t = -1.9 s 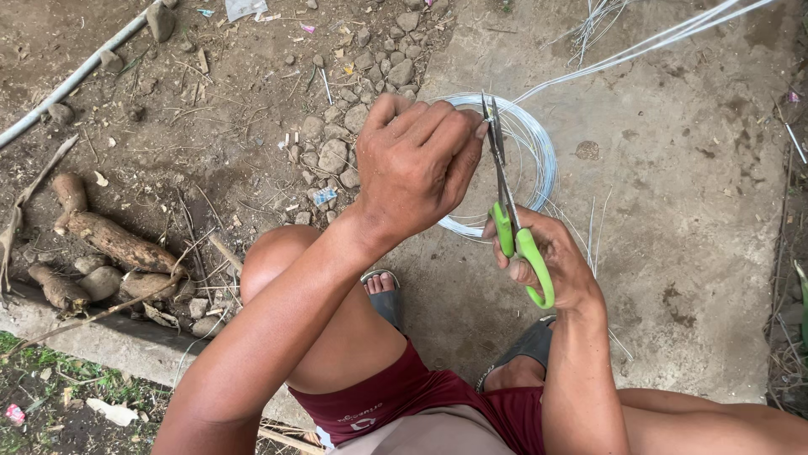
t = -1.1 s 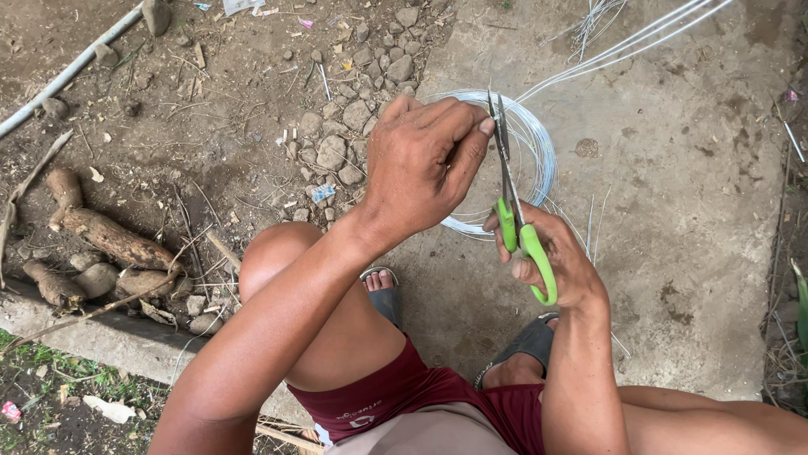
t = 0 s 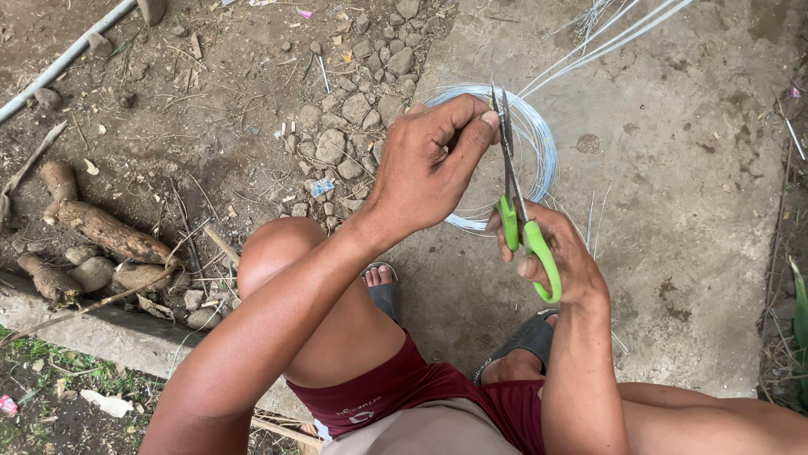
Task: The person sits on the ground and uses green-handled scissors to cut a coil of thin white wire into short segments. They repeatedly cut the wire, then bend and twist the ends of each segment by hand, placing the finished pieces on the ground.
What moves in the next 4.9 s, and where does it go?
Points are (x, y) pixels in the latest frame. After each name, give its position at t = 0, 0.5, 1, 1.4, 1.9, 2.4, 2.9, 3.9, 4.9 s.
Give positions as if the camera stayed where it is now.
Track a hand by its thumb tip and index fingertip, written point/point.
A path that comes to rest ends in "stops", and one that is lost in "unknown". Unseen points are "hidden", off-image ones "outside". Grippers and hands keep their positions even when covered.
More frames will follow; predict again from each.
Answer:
green-handled scissors: (516, 209) (514, 208) (514, 207) (516, 207) (514, 207) (515, 206) (518, 206) (475, 227) (457, 267)
few white wire strands: (593, 53) (570, 56) (553, 56) (548, 55) (562, 57) (556, 54) (543, 57) outside hidden
left hand: (493, 121)/(489, 136) (492, 120)/(495, 138) (488, 122)/(496, 144) (488, 119)/(499, 138) (494, 122)/(496, 133) (493, 124)/(495, 137) (491, 121)/(498, 147) (479, 99)/(484, 111) (482, 119)/(492, 118)
right hand: (522, 272)/(493, 226) (515, 278)/(482, 223) (520, 268)/(488, 230) (527, 277)/(483, 225) (520, 274)/(481, 223) (520, 271)/(485, 226) (523, 269)/(496, 231) (465, 235)/(477, 226) (447, 234)/(453, 192)

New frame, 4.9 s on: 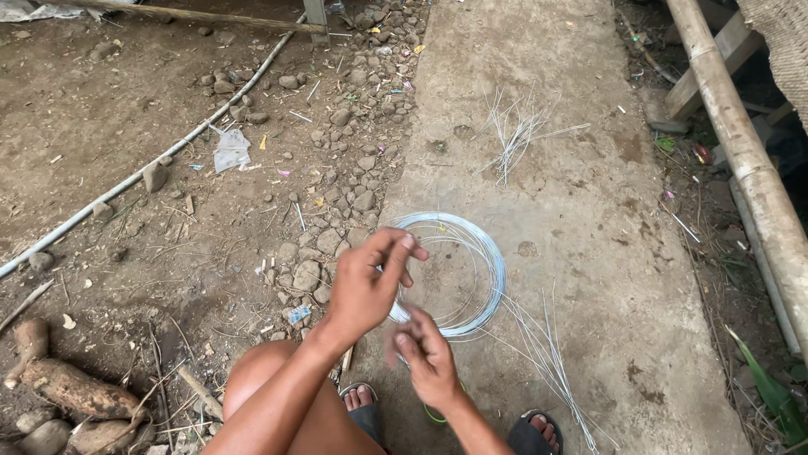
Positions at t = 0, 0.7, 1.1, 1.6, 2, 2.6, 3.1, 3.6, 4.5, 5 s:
loose bundle of white wire lengths: (549, 356) (549, 356) (549, 356) (549, 356) (549, 356) (584, 331) (561, 348) (588, 318) (574, 277) (567, 269)
left hand: (408, 246)/(416, 244) (315, 192)/(329, 191) (380, 240)/(343, 185) (388, 252)/(364, 200) (400, 274)/(392, 226) (396, 281)/(391, 238) (392, 290)/(389, 245) (397, 295)/(395, 250) (395, 302)/(394, 256) (393, 303)/(396, 255)
right hand: (400, 339)/(402, 302) (403, 326)/(398, 320) (426, 345)/(419, 350) (528, 210)/(531, 205) (586, 353)/(590, 351) (608, 345)/(609, 343) (589, 376)/(590, 374) (609, 343)/(601, 345) (619, 302)/(618, 309) (637, 322)/(638, 306)

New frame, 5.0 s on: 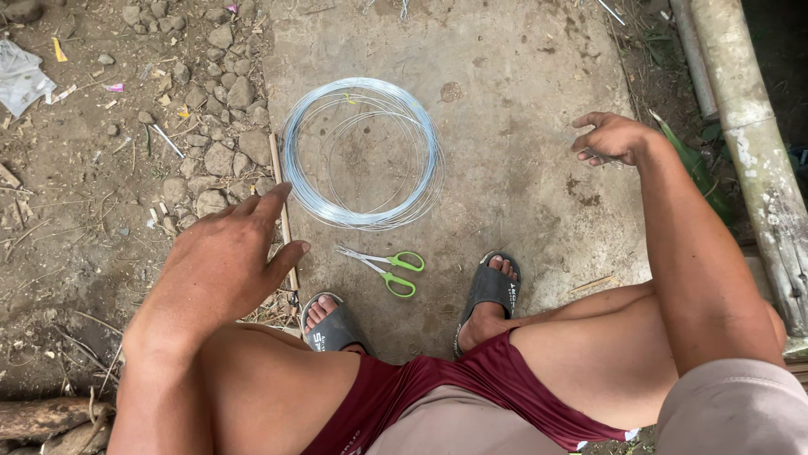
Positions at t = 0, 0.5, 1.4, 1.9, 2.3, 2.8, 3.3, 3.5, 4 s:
loose bundle of white wire lengths: (495, 119) (492, 112) (518, 132) (554, 174) (546, 167) (531, 162) (499, 84) (482, 43) (414, 249)
left hand: (298, 246)/(279, 180) (305, 249)/(290, 185) (304, 247)/(287, 183) (302, 248)/(285, 183) (301, 244)/(282, 183) (305, 245)/(288, 181) (380, 230)/(357, 182) (421, 202)/(385, 147) (431, 174)/(412, 126)
right hand: (574, 148)/(573, 129) (592, 135)/(590, 135) outside/(764, 11) (697, 46)/(697, 63) (703, 15)/(698, 31) (717, 8)/(720, 5) unknown

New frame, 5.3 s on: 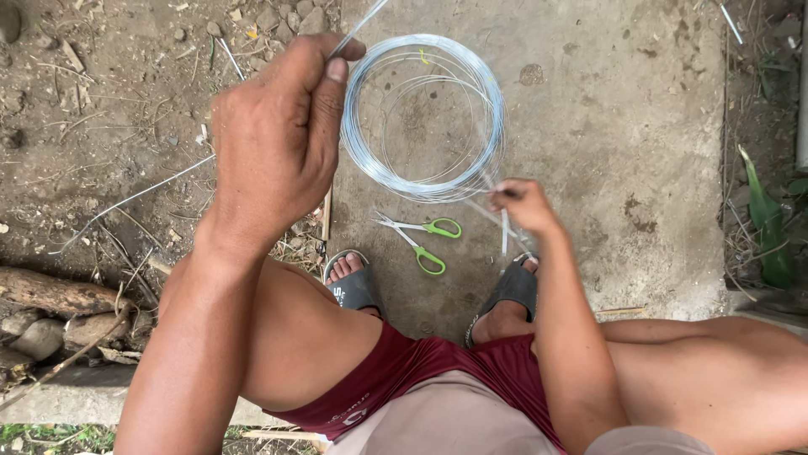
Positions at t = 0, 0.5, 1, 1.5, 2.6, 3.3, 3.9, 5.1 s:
loose bundle of white wire lengths: (502, 215) (640, 165) (581, 237) stops
long bent white wire piece: (259, 120) (264, 130) (322, 140) (436, 134) (438, 183) (447, 155) (452, 152) (475, 155)
left hand: (336, 63)/(346, 60) (349, 76)/(358, 73) (397, 120)/(414, 125) (428, 139)/(430, 127) (436, 191)/(440, 194) (453, 171)/(455, 161) (460, 165)/(460, 155) (472, 170)/(484, 157)
right hand: (493, 197)/(490, 195) (631, 185)/(634, 185) (536, 133)/(539, 114) (456, 134)/(446, 139) (482, 199)/(456, 184) (502, 158)/(474, 148) (485, 162)/(491, 156) (499, 160)/(500, 151)

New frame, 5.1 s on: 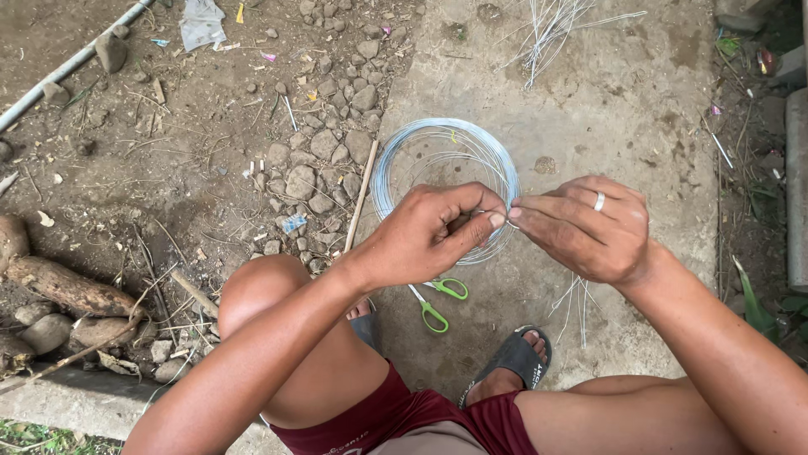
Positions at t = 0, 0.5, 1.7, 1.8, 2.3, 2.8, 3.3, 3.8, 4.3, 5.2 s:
coil of thin white wire: (444, 190) (444, 190) (444, 190) (444, 190) (444, 190) (444, 190) (444, 190) (444, 190) (455, 168) (454, 162)
long bent white wire piece: (500, 215) (500, 227) (510, 229) (510, 211) (514, 178) (515, 173) (505, 164) (328, 80) (287, 98) (321, 137)
left hand: (497, 226)/(508, 217) (493, 237)/(503, 227) (498, 232)/(505, 224) (497, 217)/(500, 209) (501, 188)/(503, 176) (501, 187)/(506, 179) (498, 176)/(506, 180) (333, 98)/(329, 87) (292, 110)/(283, 94) (325, 132)/(313, 122)
right hand: (519, 222)/(521, 214) (529, 232)/(523, 226) (523, 231)/(529, 229) (522, 212)/(521, 215) (531, 170)/(524, 180) (529, 176)/(523, 175) (515, 161)/(510, 166) (478, 185)/(474, 184) (406, 221)/(411, 220) (444, 203)/(449, 200)

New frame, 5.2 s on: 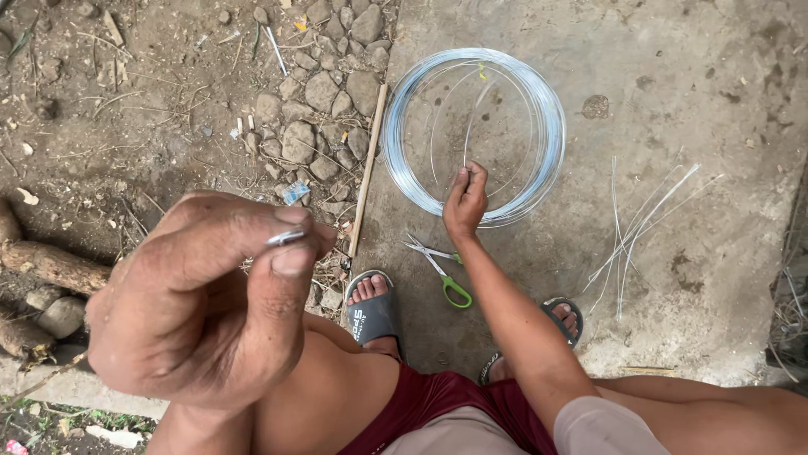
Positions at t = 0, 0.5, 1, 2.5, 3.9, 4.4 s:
coil of thin white wire: (475, 136) (488, 156) (484, 146) (502, 185) (520, 183) (545, 267)
long bent white wire piece: (287, 236) (313, 216) (302, 202) (380, 197) (490, 146) (501, 111)
left hand: (292, 223)/(270, 218) (316, 218)/(303, 217) (305, 220)/(296, 217) (370, 201)/(361, 214) (484, 159)/(486, 162) (490, 123)/(500, 135)
right hand: (461, 171)/(466, 166) (477, 200)/(479, 195) (497, 224)/(517, 229) (620, 181)/(618, 171) (595, 137)/(592, 132) (470, 231)/(462, 222)

